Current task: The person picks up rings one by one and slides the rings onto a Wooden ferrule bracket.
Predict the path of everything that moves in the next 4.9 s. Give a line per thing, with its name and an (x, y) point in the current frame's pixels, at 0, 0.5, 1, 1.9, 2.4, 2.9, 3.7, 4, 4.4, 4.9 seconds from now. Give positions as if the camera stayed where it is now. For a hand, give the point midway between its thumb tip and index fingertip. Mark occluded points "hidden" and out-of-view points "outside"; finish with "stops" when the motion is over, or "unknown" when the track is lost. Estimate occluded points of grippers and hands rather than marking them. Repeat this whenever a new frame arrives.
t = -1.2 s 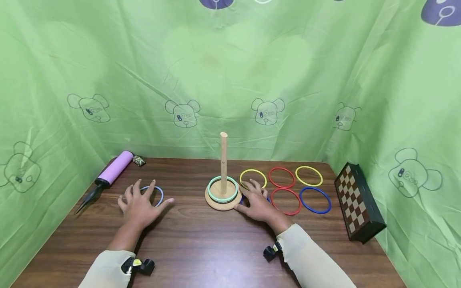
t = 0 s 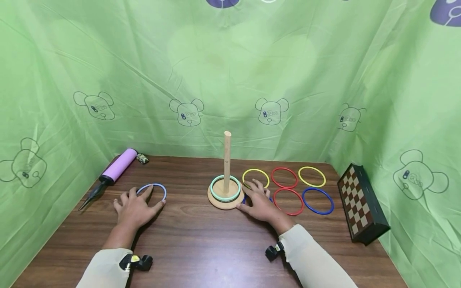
light blue ring: (150, 197) (150, 197) (151, 195) (171, 190) (180, 181) (191, 162) (202, 135) (210, 135) (212, 137) (219, 144)
left hand: (155, 194) (155, 195) (155, 193) (173, 191) (181, 181) (191, 161) (203, 133) (211, 132) (216, 135) (222, 142)

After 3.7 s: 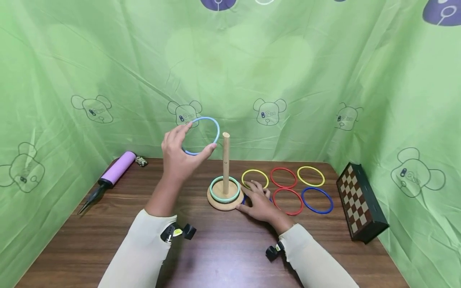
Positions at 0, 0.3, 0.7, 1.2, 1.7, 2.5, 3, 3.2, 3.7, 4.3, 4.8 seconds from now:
light blue ring: (200, 136) (208, 136) (211, 138) (218, 145) (222, 162) (225, 183) (225, 185) stops
left hand: (202, 135) (210, 133) (214, 136) (221, 143) (224, 161) (226, 184) (226, 186) stops

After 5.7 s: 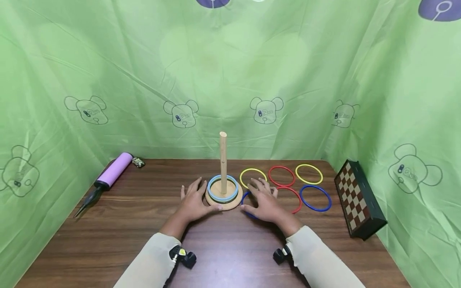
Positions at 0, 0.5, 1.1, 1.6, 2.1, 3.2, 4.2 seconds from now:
dark blue ring: (256, 203) (256, 203) (256, 205) (256, 205) (256, 205) (259, 195) (258, 176)
right hand: (243, 197) (254, 200) (256, 205) (256, 206) (255, 206) (259, 197) (258, 178)

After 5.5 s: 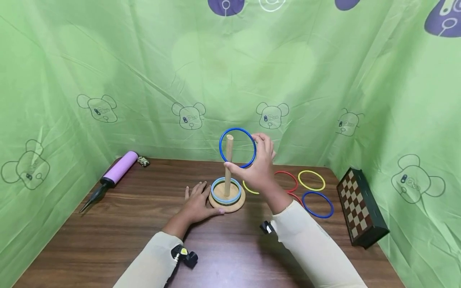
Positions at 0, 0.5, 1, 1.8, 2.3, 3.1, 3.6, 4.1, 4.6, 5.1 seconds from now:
dark blue ring: (238, 148) (231, 163) (229, 177) (225, 183) (226, 186) stops
right hand: (237, 150) (231, 163) (229, 177) (225, 185) (225, 188) (225, 189) (225, 189) (226, 188) (230, 187) (241, 191)

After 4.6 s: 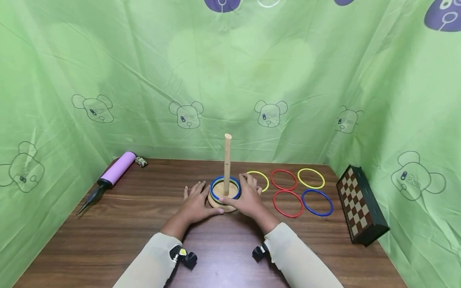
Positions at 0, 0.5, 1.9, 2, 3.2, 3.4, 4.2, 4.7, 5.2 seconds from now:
right hand: (229, 186) (240, 190) (289, 195) (290, 195) (311, 196) (312, 197) (313, 199) stops

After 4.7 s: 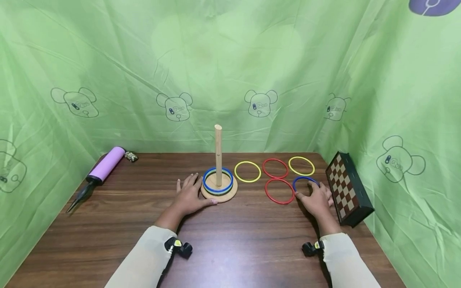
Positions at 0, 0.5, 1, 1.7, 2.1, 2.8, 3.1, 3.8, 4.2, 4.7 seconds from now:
dark blue ring: (308, 190) (308, 190) (306, 184) (293, 182) (278, 174) (257, 158) (252, 152) (234, 140) (224, 139) (222, 154)
right hand: (304, 189) (304, 190) (302, 185) (290, 182) (276, 176) (252, 160) (247, 152) (230, 139) (221, 139) (220, 153)

